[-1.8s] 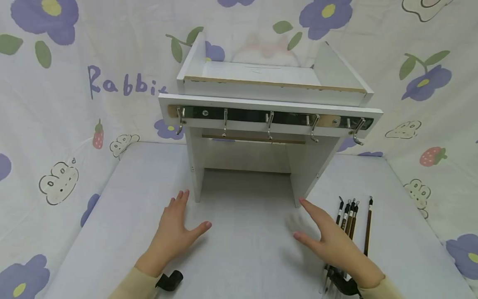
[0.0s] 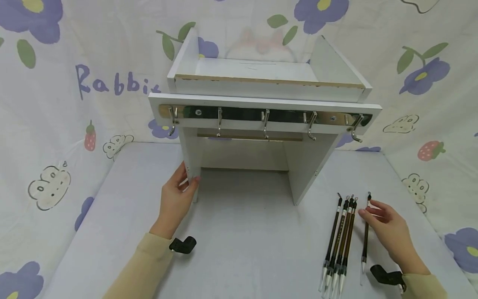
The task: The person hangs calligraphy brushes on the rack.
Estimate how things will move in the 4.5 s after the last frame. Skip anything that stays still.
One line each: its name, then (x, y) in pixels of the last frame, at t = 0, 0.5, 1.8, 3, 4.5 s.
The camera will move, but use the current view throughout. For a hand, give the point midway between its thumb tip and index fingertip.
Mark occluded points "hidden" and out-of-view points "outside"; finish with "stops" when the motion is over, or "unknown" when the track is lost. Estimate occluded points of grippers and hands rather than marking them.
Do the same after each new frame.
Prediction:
brown calligraphy brush: (366, 236) (366, 236) (368, 234) (397, 216) (374, 196)
right hand: (358, 200) (362, 205) (361, 212) (379, 192) (355, 187)

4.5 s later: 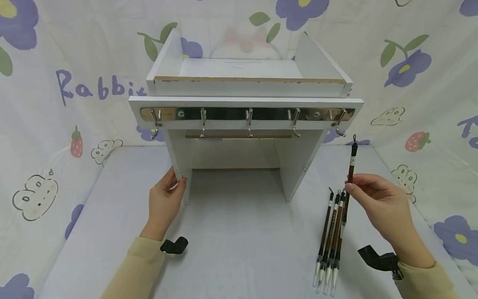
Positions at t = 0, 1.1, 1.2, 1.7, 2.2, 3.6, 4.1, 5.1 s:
brown calligraphy brush: (348, 189) (343, 187) (343, 187) (342, 187) (337, 186) (317, 171) stops
right hand: (343, 182) (337, 179) (336, 179) (336, 180) (331, 179) (312, 170) (314, 171) (328, 188)

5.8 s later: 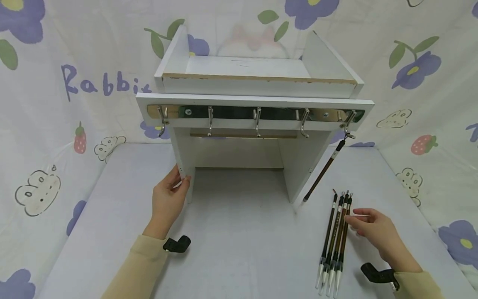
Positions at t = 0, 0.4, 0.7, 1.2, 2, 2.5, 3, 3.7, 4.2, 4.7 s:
reddish-brown calligraphy brush: (344, 240) (344, 240) (344, 240) (346, 242) (357, 246) (358, 237) (363, 230) (376, 213) (374, 203) (371, 200)
right hand: (342, 207) (343, 211) (343, 212) (342, 211) (343, 213) (343, 202) (345, 195) (351, 184) (353, 177) (345, 178)

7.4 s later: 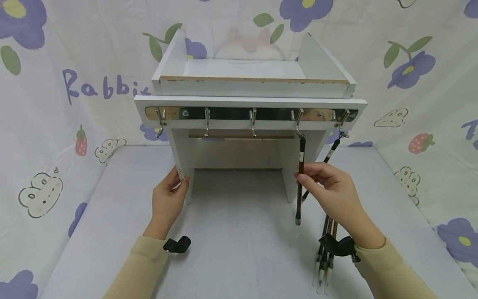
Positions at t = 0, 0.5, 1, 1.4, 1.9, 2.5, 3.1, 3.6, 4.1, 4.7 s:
reddish-brown calligraphy brush: (300, 184) (301, 186) (301, 189) (303, 189) (302, 187) (302, 188) (294, 185) (285, 177) stops
right hand: (297, 173) (298, 173) (298, 177) (298, 177) (298, 176) (298, 177) (292, 176) (285, 173) (283, 173) (295, 182)

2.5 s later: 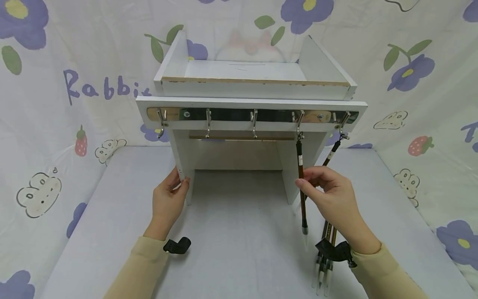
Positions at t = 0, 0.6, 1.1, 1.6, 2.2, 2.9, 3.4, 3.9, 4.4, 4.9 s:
reddish-brown calligraphy brush: (302, 189) (294, 187) (285, 178) (284, 177) stops
right hand: (298, 178) (292, 178) (285, 174) (284, 174) (295, 183) (330, 195) (334, 201) (334, 207) stops

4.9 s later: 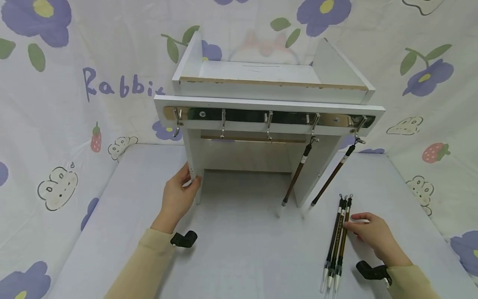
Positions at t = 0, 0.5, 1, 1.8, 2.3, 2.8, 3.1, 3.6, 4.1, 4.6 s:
golden-brown calligraphy brush: (343, 241) (344, 242) (345, 242) (348, 241) (349, 240) (354, 238) (354, 232) (358, 205) (361, 192) (356, 188)

